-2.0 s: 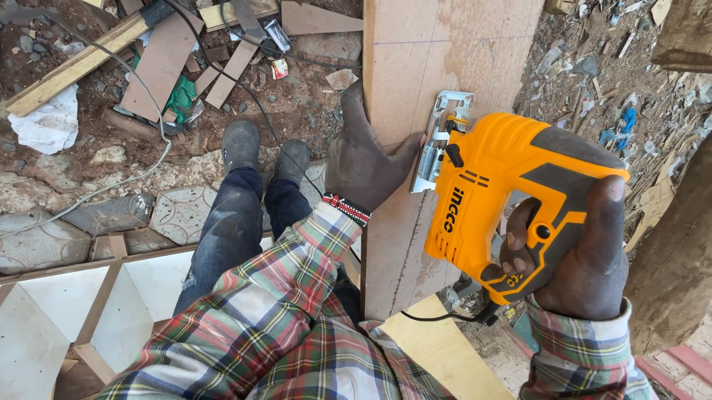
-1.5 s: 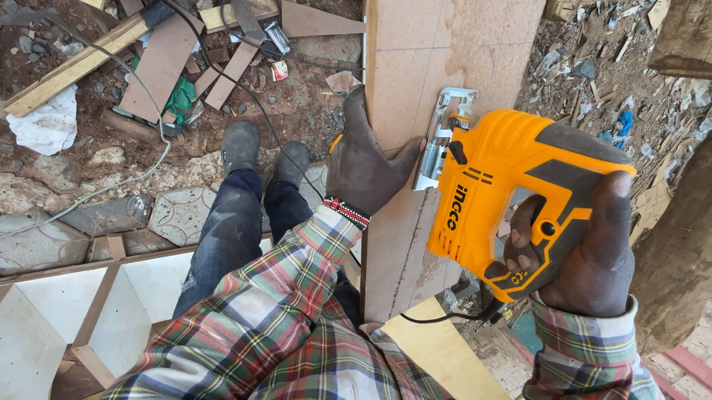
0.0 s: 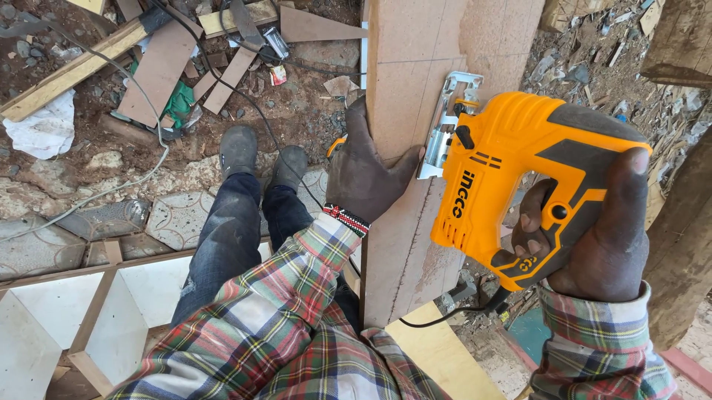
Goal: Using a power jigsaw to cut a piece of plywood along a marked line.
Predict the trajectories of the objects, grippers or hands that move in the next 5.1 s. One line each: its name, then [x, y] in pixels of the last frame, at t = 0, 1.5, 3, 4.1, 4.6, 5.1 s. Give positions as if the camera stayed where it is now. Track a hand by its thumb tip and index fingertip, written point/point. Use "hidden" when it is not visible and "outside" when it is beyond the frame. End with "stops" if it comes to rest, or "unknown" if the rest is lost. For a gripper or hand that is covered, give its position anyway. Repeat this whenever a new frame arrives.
orange and black jigsaw: [521, 172] [524, 154] [520, 151] [522, 152] [535, 159] [541, 142]
pinkish-brown plywood board: [428, 133] [432, 127] [430, 123] [427, 119] [447, 114] [447, 114]
left hand: [420, 150]/[365, 101] [421, 145]/[369, 108] [421, 138]/[358, 80] [419, 124]/[381, 101] [460, 146]/[441, 102] [544, 215]/[558, 188]
right hand: [638, 159]/[543, 133] [661, 131]/[540, 123] [669, 124]/[544, 116] [648, 130]/[545, 113] [653, 128]/[540, 117] [651, 125]/[573, 97]

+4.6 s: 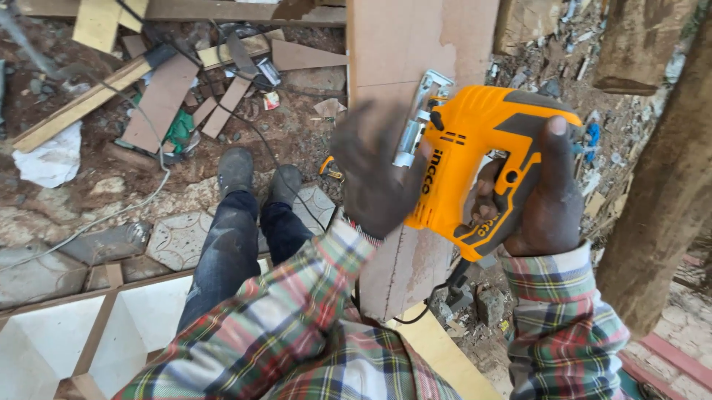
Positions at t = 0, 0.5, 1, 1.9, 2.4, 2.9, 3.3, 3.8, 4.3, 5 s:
orange and black jigsaw: [484, 156] [487, 142] [483, 155] [481, 156] [473, 154] [472, 151] [472, 151] [471, 154] [591, 273] [482, 391]
pinkish-brown plywood board: [412, 128] [412, 128] [412, 128] [411, 129] [411, 126] [418, 121] [420, 118] [419, 121] [420, 143] [388, 208]
left hand: [427, 150]/[407, 115] [497, 201]/[504, 178] [420, 146]/[384, 103] [390, 134]/[359, 131] [391, 135]/[355, 124] [396, 132]/[424, 92] [393, 127]/[419, 106] [400, 121]/[412, 110] [392, 128]/[411, 104] [355, 162]/[336, 129]
right hand: [557, 125]/[487, 123] [558, 123]/[508, 106] [563, 125]/[486, 124] [551, 126]/[490, 121] [552, 128]/[491, 120] [554, 126]/[494, 121] [552, 128]/[496, 115] [553, 130]/[494, 119] outside/[618, 242] outside/[488, 366]

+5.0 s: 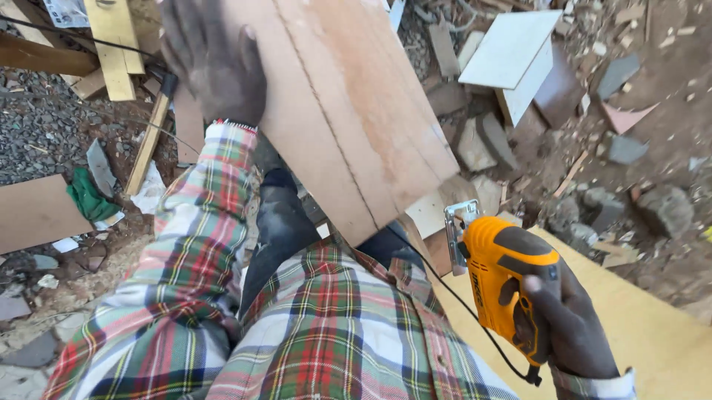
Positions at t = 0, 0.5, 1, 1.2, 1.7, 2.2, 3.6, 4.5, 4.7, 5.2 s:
orange and black jigsaw: [506, 272] [479, 272] [453, 264] [467, 274] [505, 236] [470, 243] [433, 255] [439, 256] [439, 257] [420, 254]
pinkish-brown plywood board: [328, 78] [343, 102] [354, 119] [349, 112] [340, 106] [362, 115] [367, 126] [378, 120] [381, 120] [391, 115]
left hand: [249, 28]/outside [359, 190]/[322, 176] [370, 212]/[366, 201] [372, 218]/[374, 211] [405, 203]/[411, 204] [355, 218]/[347, 202] [372, 209]/[374, 201] [379, 221]/[383, 204] [375, 219]/[385, 203] [374, 224]/[393, 206]
right hand: [526, 280]/[520, 243] [485, 301]/[493, 251] [463, 296]/[473, 252] [479, 309]/[491, 258] [520, 270]/[527, 222] [486, 283]/[492, 232] [446, 283]/[456, 246] [441, 299]/[455, 261] [439, 296]/[451, 261] [440, 280]/[443, 243]

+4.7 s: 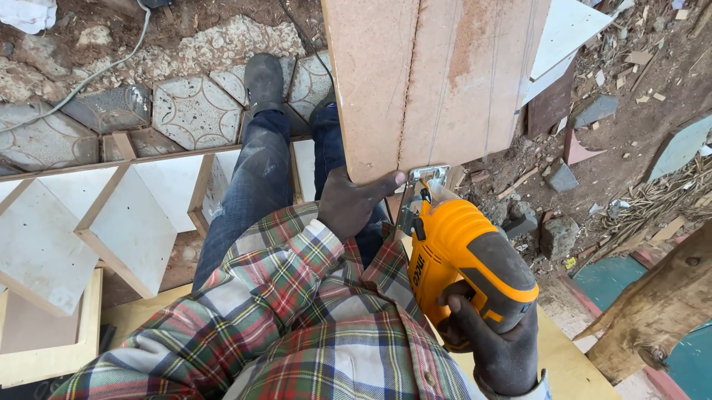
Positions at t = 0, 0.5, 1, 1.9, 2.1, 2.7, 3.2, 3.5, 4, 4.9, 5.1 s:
orange and black jigsaw: [463, 253] [462, 252] [464, 249] [463, 244] [464, 242] [463, 239] [467, 232] [468, 227] [469, 222] [474, 213] [476, 210]
pinkish-brown plywood board: [432, 67] [436, 65] [444, 62] [450, 57] [451, 58] [447, 57] [448, 54] [445, 51] [451, 50] [443, 44] [443, 44]
left hand: [377, 183]/[403, 171] [367, 187]/[401, 175] [365, 183]/[402, 176] [356, 176]/[410, 181] [357, 174]/[410, 181] [393, 193]/[407, 176] [386, 189]/[406, 174] [404, 179]/[398, 169] [390, 193]/[407, 176] [402, 176]/[398, 165] [402, 186]/[399, 171]
right hand: [456, 297]/[473, 260] [493, 293]/[486, 244] [500, 288]/[496, 240] [503, 278]/[493, 234] [505, 278]/[493, 234] [507, 274]/[489, 234] [513, 270]/[497, 225] [517, 263]/[503, 220] [522, 256]/[503, 214] [529, 244]/[508, 203] [532, 239]/[515, 196]

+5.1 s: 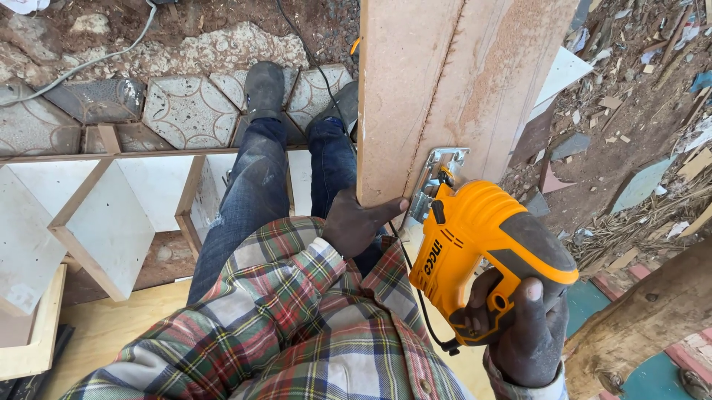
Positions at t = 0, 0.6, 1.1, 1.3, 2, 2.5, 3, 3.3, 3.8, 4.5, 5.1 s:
orange and black jigsaw: [478, 242] [481, 236] [485, 234] [488, 232] [488, 222] [492, 214] [497, 207] [502, 201] [506, 194] [512, 182] [520, 175]
pinkish-brown plywood board: [454, 80] [455, 79] [460, 78] [459, 77] [460, 71] [461, 68] [461, 65] [462, 63] [464, 59] [467, 53] [471, 52]
left hand: [403, 209]/[400, 193] [406, 205]/[401, 188] [412, 156]/[408, 142] [405, 168]/[411, 150] [408, 160]/[405, 144] [402, 161]/[409, 145] [407, 160]/[408, 143] [397, 164]/[410, 149] [407, 156]/[405, 140] [407, 157]/[405, 140] [401, 174]/[414, 155]
right hand: [533, 277]/[513, 231] [535, 271]/[512, 230] [537, 269]/[512, 230] [546, 268]/[518, 229] [549, 256]/[527, 206] [557, 247]/[531, 196] [565, 239]/[534, 193] [570, 233]/[538, 186] [581, 220]/[549, 174] [600, 203]/[561, 156] [612, 194]/[572, 148]

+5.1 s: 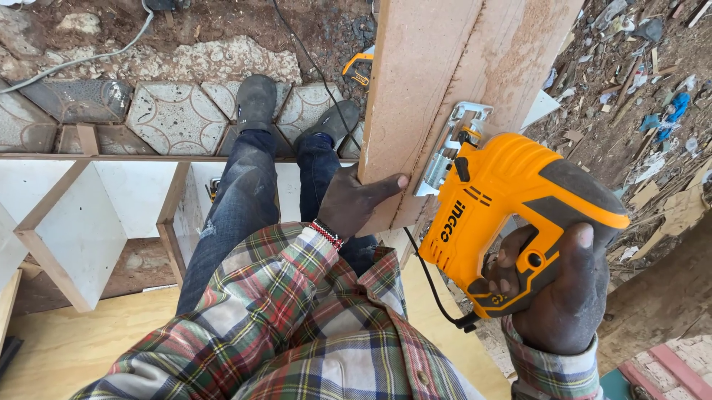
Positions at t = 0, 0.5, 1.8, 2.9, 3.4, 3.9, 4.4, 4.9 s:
orange and black jigsaw: [506, 207] [510, 200] [530, 178] [534, 181] [546, 164] [552, 153] [559, 143] [567, 130]
pinkish-brown plywood board: [462, 89] [462, 89] [460, 84] [461, 76] [462, 76] [463, 71] stops
left hand: [391, 194]/[405, 178] [403, 181]/[399, 166] [402, 180]/[404, 165] [409, 166]/[412, 149] [407, 162]/[404, 146] [404, 164]/[405, 147] [395, 173]/[405, 156] [403, 169]/[406, 149]
right hand: [585, 230]/[550, 185] [591, 221]/[552, 181] [616, 193]/[571, 157] [615, 189]/[580, 148] [639, 167]/[596, 133] [653, 154]/[608, 117] [668, 140]/[596, 118] [686, 123]/[597, 108]

